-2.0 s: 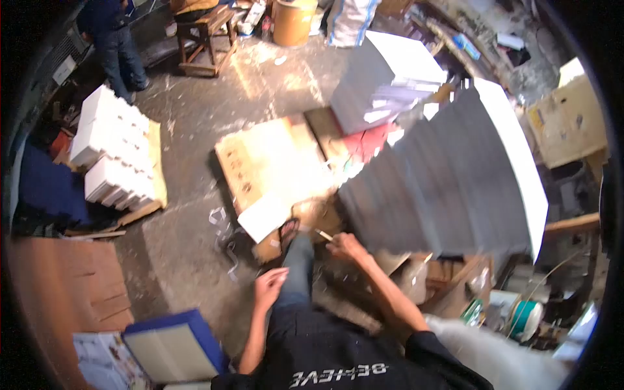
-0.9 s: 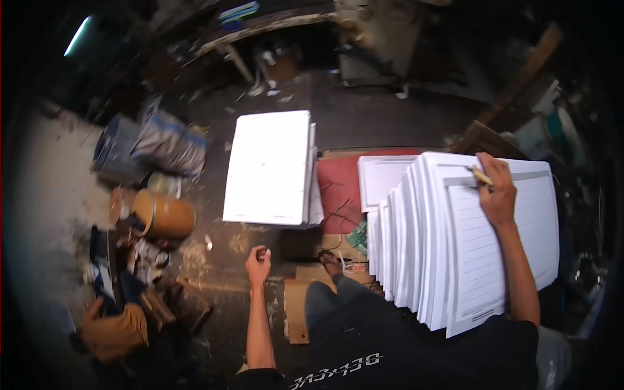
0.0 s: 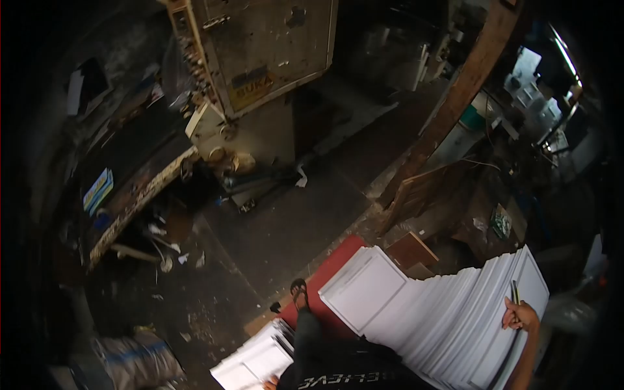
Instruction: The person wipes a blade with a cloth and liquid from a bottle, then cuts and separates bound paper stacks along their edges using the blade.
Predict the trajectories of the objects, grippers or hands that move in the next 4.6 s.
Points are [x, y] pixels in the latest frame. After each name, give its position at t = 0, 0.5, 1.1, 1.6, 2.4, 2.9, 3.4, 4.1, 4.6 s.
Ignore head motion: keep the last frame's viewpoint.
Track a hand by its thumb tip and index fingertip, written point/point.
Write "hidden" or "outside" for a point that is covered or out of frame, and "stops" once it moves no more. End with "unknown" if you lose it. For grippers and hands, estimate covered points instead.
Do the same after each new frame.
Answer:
yellow utility knife: [515, 294] [442, 178] [327, 122] [303, 134] [315, 150] [310, 159] [302, 160] [300, 160] [305, 146]
white cloth rag: [301, 177] [301, 177] [301, 177] [301, 177] [301, 177] [304, 181] [305, 131] [314, 134] [313, 135]
clear plastic bottle with red cap: hidden hidden hidden [307, 157] [307, 157] [307, 157] [307, 157] [301, 157] [309, 144]
left hand: [286, 373]/[265, 360] [266, 319]/[262, 317] [332, 130]/[331, 127] [305, 134]/[306, 139] [318, 148]/[320, 150] [313, 156]/[312, 159] [310, 155]/[303, 158] [310, 155]/[300, 160] [313, 143]/[303, 145]
right hand: [509, 297]/[506, 322] [450, 181]/[449, 191] [330, 119]/[327, 121] [340, 116]/[341, 119] [323, 164]/[324, 165] [310, 181]/[307, 182] [307, 127]/[303, 122] [315, 134]/[313, 132] [312, 130]/[310, 133]

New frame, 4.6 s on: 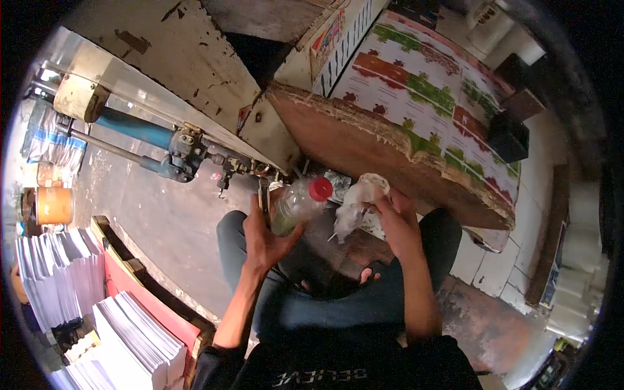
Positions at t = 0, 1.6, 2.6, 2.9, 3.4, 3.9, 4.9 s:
yellow utility knife: [264, 198] [248, 179] [261, 228] [302, 206] [359, 149] [362, 157] [361, 163]
white cloth rag: [359, 200] [343, 202] [367, 203] [364, 204] [440, 169] [364, 131] [378, 145]
clear plastic bottle with red cap: [296, 204] [286, 191] [290, 198] stops
left hand: [303, 220]/[269, 188] [283, 213]/[260, 174] [288, 228]/[274, 222] [306, 230]/[318, 235] [350, 164]/[352, 197] [363, 166]/[356, 183] [361, 170]/[358, 188]
right hand: [374, 191]/[367, 184] [354, 219]/[355, 198] [386, 207]/[383, 192] [383, 210]/[379, 194] [467, 157]/[467, 139] [384, 144]/[367, 126] [386, 120]/[375, 108]

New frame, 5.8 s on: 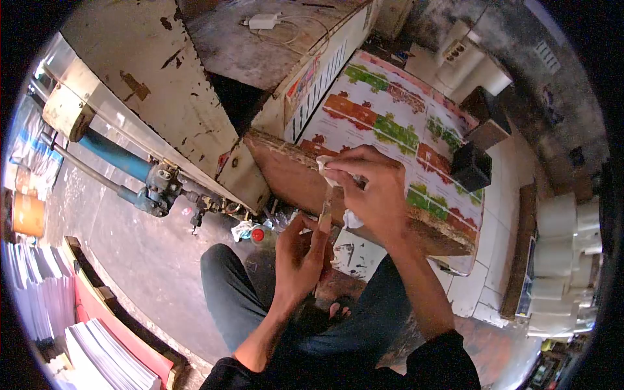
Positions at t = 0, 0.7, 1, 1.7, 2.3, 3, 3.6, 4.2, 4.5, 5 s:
yellow utility knife: [326, 213] [333, 213] [326, 216] [310, 258] [339, 212] [332, 220] [323, 240] [334, 239] [344, 214] [314, 261]
white cloth rag: [333, 177] [332, 180] [331, 172] [351, 195] [348, 202] [377, 187] [345, 187] [364, 197] [349, 191] [345, 193]
left hand: [324, 222]/[320, 235] [332, 220]/[329, 230] [324, 229]/[321, 241] [302, 273]/[308, 276] [340, 217]/[338, 223] [329, 235]/[330, 236] [321, 246]/[320, 251] [331, 251]/[331, 250] [345, 217]/[342, 224] [311, 267]/[310, 272]
right hand: [337, 174]/[330, 163] [337, 188]/[330, 180] [339, 176]/[332, 167] [352, 174]/[356, 157] [363, 191]/[356, 178] [390, 165]/[390, 157] [355, 185]/[346, 173] [380, 181]/[382, 168] [364, 191]/[357, 175] [355, 185]/[352, 173]

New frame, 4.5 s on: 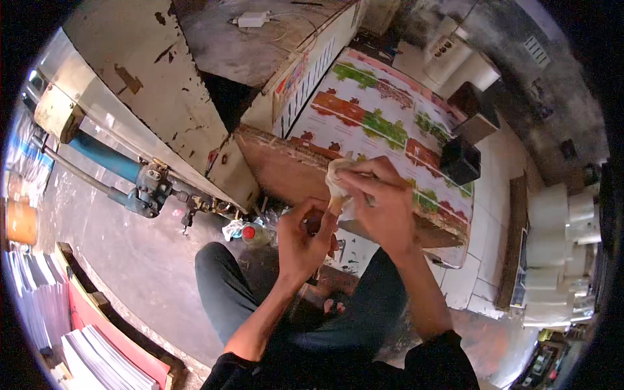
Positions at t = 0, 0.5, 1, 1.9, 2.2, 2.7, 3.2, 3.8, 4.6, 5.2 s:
yellow utility knife: [334, 207] [306, 255] [294, 262] [295, 250] [316, 209] [285, 227] [259, 304] outside hidden hidden
white cloth rag: [339, 183] [335, 186] [347, 196] [339, 196] [372, 183] [318, 211] [241, 249] [158, 294] hidden hidden
left hand: [336, 210]/[333, 217] [303, 261]/[303, 266] [293, 267]/[295, 267] [309, 247]/[305, 252] [317, 206]/[327, 231] [288, 240]/[289, 254] [256, 308]/[262, 320] outside unknown
right hand: [354, 183]/[347, 167] [345, 177]/[342, 166] [352, 174]/[353, 158] [345, 175]/[339, 163] [417, 157]/[419, 146] [332, 222]/[328, 208] [267, 241]/[259, 232] outside unknown

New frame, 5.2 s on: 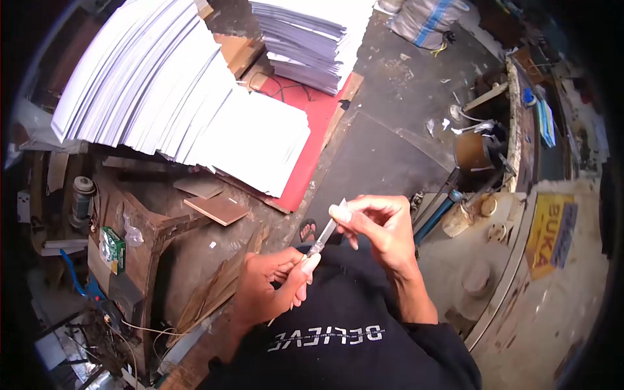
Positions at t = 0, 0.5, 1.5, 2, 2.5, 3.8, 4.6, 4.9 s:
yellow utility knife: [318, 247] [405, 27] hidden hidden hidden hidden [59, 143] [51, 136]
left hand: [310, 264]/[308, 279] [407, 29]/[408, 39] outside outside outside unknown
right hand: [339, 210]/[334, 211] [424, 9]/[413, 24] [425, 23]/[429, 30] outside outside [126, 59]/[127, 59] [61, 137]/[60, 142] [50, 134]/[51, 136]

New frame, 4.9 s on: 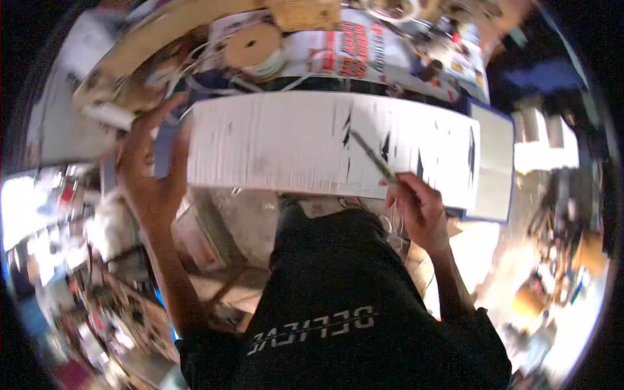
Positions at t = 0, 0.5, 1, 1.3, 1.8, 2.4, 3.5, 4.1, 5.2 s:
yellow utility knife: [382, 168] [338, 240] [317, 207] [314, 200] [313, 198] [313, 203] [306, 202] [315, 226] [300, 220]
left hand: [180, 132]/[174, 108] [302, 161]/[325, 140] [308, 166]/[332, 144] unknown
right hand: [393, 190]/[384, 185] [331, 250]/[318, 249] [301, 232]/[321, 210] [298, 227]/[318, 201] [299, 226]/[318, 199] [299, 230]/[319, 205] [290, 224]/[311, 211] [294, 246]/[305, 236] [285, 240]/[304, 219]

